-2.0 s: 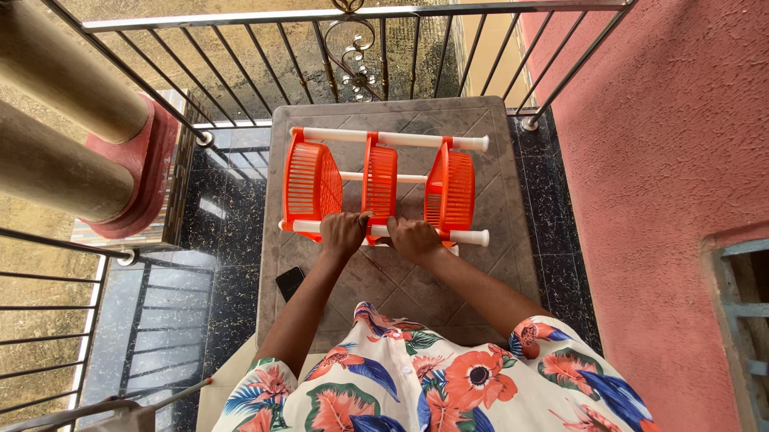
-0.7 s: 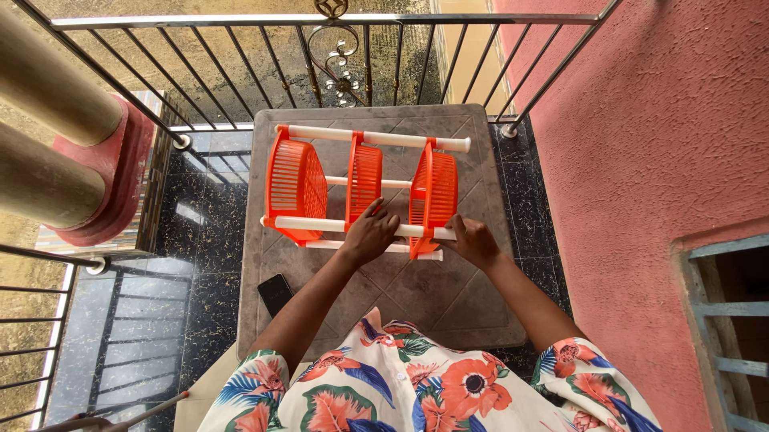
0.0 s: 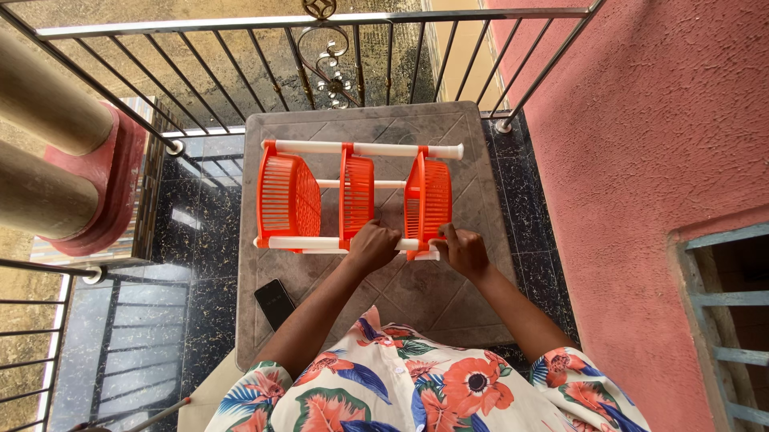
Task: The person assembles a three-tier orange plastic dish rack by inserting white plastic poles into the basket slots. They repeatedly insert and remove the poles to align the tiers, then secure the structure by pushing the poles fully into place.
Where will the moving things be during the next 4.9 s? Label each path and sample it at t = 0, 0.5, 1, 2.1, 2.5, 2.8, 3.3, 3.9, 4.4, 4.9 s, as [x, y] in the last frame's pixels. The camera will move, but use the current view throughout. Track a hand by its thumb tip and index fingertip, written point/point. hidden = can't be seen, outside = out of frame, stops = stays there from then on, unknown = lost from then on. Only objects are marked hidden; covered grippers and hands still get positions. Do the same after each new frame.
orange three-tier plastic rack: [357, 198] [355, 198] [354, 200] [348, 199] [345, 196] [345, 196] [348, 187] [363, 207] [373, 217] [373, 200]
white plastic pole: [386, 150] [384, 150] [380, 152] [375, 150] [372, 148] [370, 146] [374, 136] [390, 144] [400, 151] [408, 144]
white plastic pole: [389, 184] [386, 183] [384, 182] [383, 179] [384, 178] [381, 181] [383, 179] [393, 214] [401, 242] [402, 240]
left hand: [396, 244]/[390, 244] [388, 238]/[385, 242] [391, 243]/[389, 242] [400, 236]/[396, 238] [394, 231]/[385, 235] [390, 229]/[381, 235] [357, 233]/[351, 200] [366, 218]/[367, 203] [373, 192]/[376, 176] [393, 222]/[401, 199]
right hand: [429, 240]/[444, 232] [433, 228]/[443, 231] [436, 228]/[446, 233] [436, 227]/[442, 239] [431, 228]/[439, 233] [433, 220]/[436, 229] [458, 212]/[459, 216] [445, 257]/[457, 245] [437, 288]/[457, 253] [429, 271]/[455, 238]

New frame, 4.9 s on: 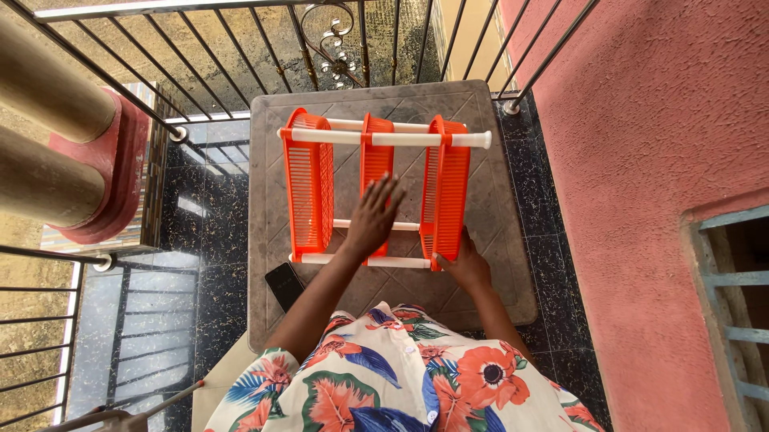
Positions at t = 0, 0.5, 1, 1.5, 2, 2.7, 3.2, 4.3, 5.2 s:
orange three-tier plastic rack: [376, 186] [378, 175] [383, 183] [383, 200] [382, 204] [388, 196] [393, 172] [390, 176] [393, 169]
white plastic pole: [411, 127] [412, 139] [400, 257] [397, 275] [399, 279] [402, 253] [403, 231] [410, 221] [415, 202]
white plastic pole: [406, 226] [412, 198] [419, 169] [420, 140] [422, 147] [432, 158] [439, 136] [438, 131] [439, 118]
left hand: [397, 207]/[405, 185] [390, 241]/[398, 233] [398, 236]/[395, 225] [419, 215]/[417, 202] [419, 201]/[433, 188] [430, 275]/[433, 253] [434, 250]/[436, 232] [436, 237]/[430, 220] [352, 193]/[340, 170]
right hand: [434, 257]/[460, 223] [439, 234]/[462, 211] [482, 249]/[470, 240] [448, 241]/[508, 216] [439, 241]/[501, 207] [456, 210]/[499, 173] [456, 255]/[474, 217] [463, 248]/[472, 223] [485, 237]/[497, 210]

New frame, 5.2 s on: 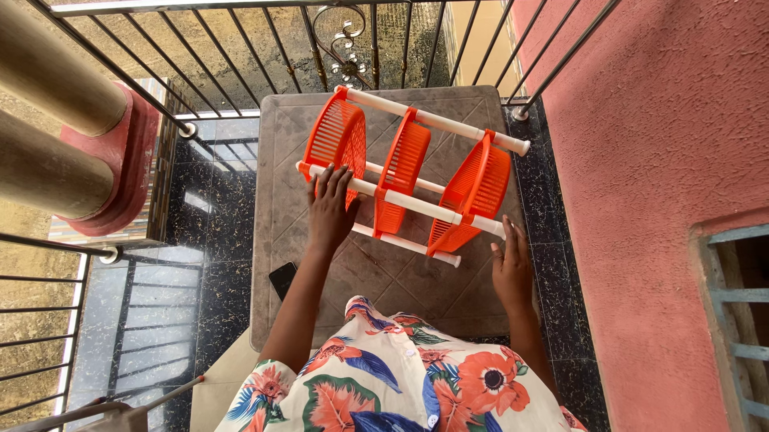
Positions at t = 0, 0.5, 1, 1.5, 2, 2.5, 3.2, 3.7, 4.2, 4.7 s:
orange three-tier plastic rack: [402, 174] [405, 191] [404, 192] [400, 195] [394, 190] [392, 190] [395, 201] [385, 200] [398, 198] [404, 193]
white plastic pole: [423, 208] [435, 230] [436, 235] [431, 243] [423, 236] [421, 236] [433, 238] [431, 186] [457, 174] [467, 208]
white plastic pole: [451, 125] [439, 138] [439, 141] [433, 145] [431, 140] [430, 141] [425, 143] [387, 127] [399, 119] [429, 124]
left hand: [361, 196]/[350, 173] [371, 236]/[358, 219] [448, 241]/[446, 217] [462, 257]/[467, 230] [442, 247]/[456, 230] [457, 251]/[457, 228] [307, 212]/[315, 219] [302, 208]/[316, 212] [327, 196]/[335, 197] [339, 198]/[346, 197]
right hand: [492, 244]/[505, 218] [501, 236]/[512, 217] [492, 240]/[510, 220] [485, 246]/[512, 221] [467, 236]/[506, 212] [461, 235]/[505, 203] [472, 221]/[506, 189] [484, 231]/[508, 207] [483, 234]/[497, 214] [486, 231]/[491, 214]

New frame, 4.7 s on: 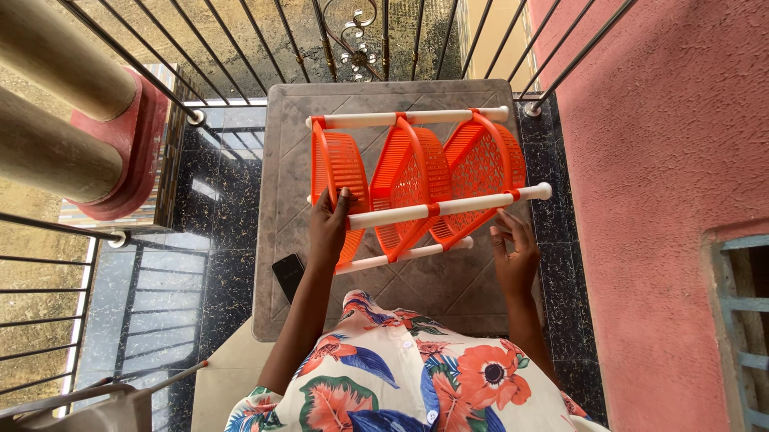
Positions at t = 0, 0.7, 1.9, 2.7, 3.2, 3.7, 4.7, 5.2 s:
orange three-tier plastic rack: [411, 187] [406, 186] [395, 194] [395, 195] [397, 197] [396, 199] [396, 196] [392, 191]
white plastic pole: [475, 204] [464, 207] [444, 219] [442, 223] [444, 231] [443, 232] [441, 230] [435, 218]
white plastic pole: [439, 116] [430, 117] [413, 131] [416, 134] [419, 137] [419, 138] [422, 137] [417, 127]
left hand: [345, 190]/[352, 189] [359, 212]/[325, 187] [396, 241]/[380, 231] [388, 247]/[377, 231] [391, 251]/[375, 241] [392, 256]/[382, 242] [385, 251]/[367, 243] [402, 233]/[405, 208]
right hand: [493, 228]/[499, 212] [467, 205]/[456, 203] [403, 236]/[409, 219] [403, 237]/[408, 220] [401, 248]/[411, 224] [413, 249]/[428, 225] [413, 248]/[427, 227] [439, 226]/[446, 210]

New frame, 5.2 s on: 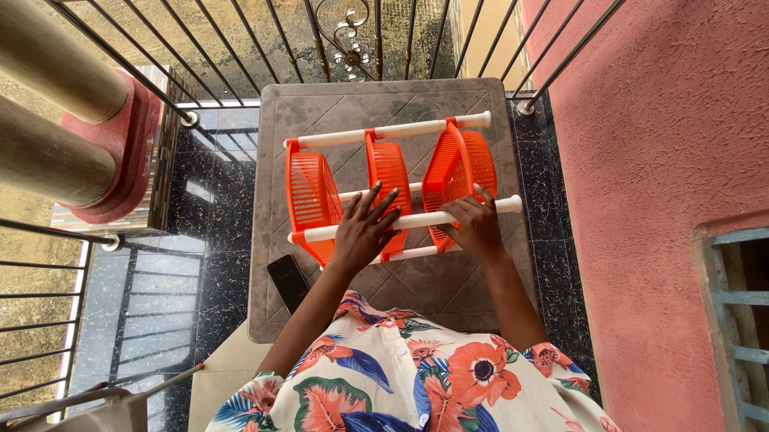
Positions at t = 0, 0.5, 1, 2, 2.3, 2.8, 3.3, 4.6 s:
orange three-tier plastic rack: [387, 192] [390, 196] [386, 193] [377, 183] [378, 183] [374, 183] [374, 195] [360, 209]
white plastic pole: [430, 218] [430, 231] [418, 237] [376, 243] [375, 242] [375, 239] [438, 193] [412, 160]
white plastic pole: [411, 128] [416, 136] [420, 140] [430, 155] [430, 156] [427, 158] [420, 167] [413, 192]
left hand: [397, 233]/[400, 208] [389, 243]/[394, 225] [377, 244]/[381, 214] [358, 193]/[341, 208] [359, 192]/[341, 210] [353, 192]/[337, 205] [356, 192]/[343, 201] [370, 146]/[366, 147]
right hand: [434, 226]/[441, 210] [442, 233]/[453, 224] [426, 246]/[438, 236] [361, 252]/[376, 236] [360, 250]/[376, 242] [365, 247]/[380, 230] [424, 188]/[423, 193] [409, 180]/[419, 170]

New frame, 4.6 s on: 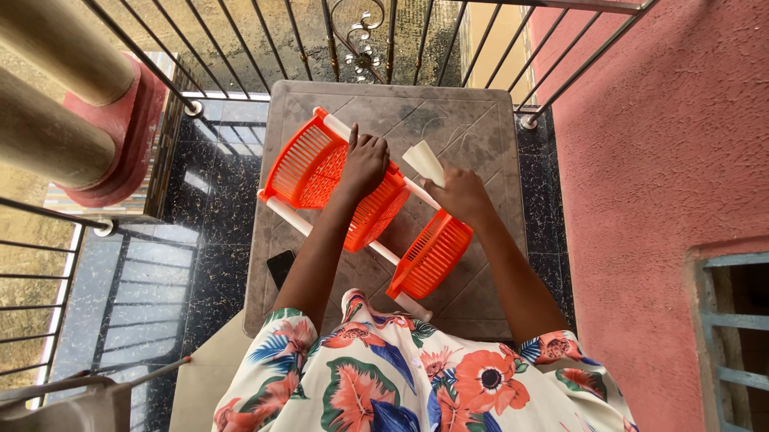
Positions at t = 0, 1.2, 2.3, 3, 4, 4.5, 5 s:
orange three-tier plastic rack: [373, 210] [385, 195] [385, 190] [386, 188] [389, 184] stops
white plastic pole: [429, 167] [425, 154] [447, 246] [420, 251] [390, 224] [345, 175] [360, 180]
white plastic pole: [428, 198] [441, 178] [404, 239] [392, 239] [396, 238] [398, 238] [401, 232]
left hand: [388, 150]/[383, 150] [369, 214]/[354, 218] [369, 199]/[361, 208] [368, 195]/[364, 198] [401, 232]/[394, 200] [349, 184]/[342, 169] [371, 209]/[367, 184]
right hand: [425, 186]/[435, 177] [436, 177]/[422, 165] [426, 257]/[428, 243] [418, 259]/[419, 240] [401, 240]/[394, 213] [384, 239]/[393, 224] [388, 226]/[395, 231]

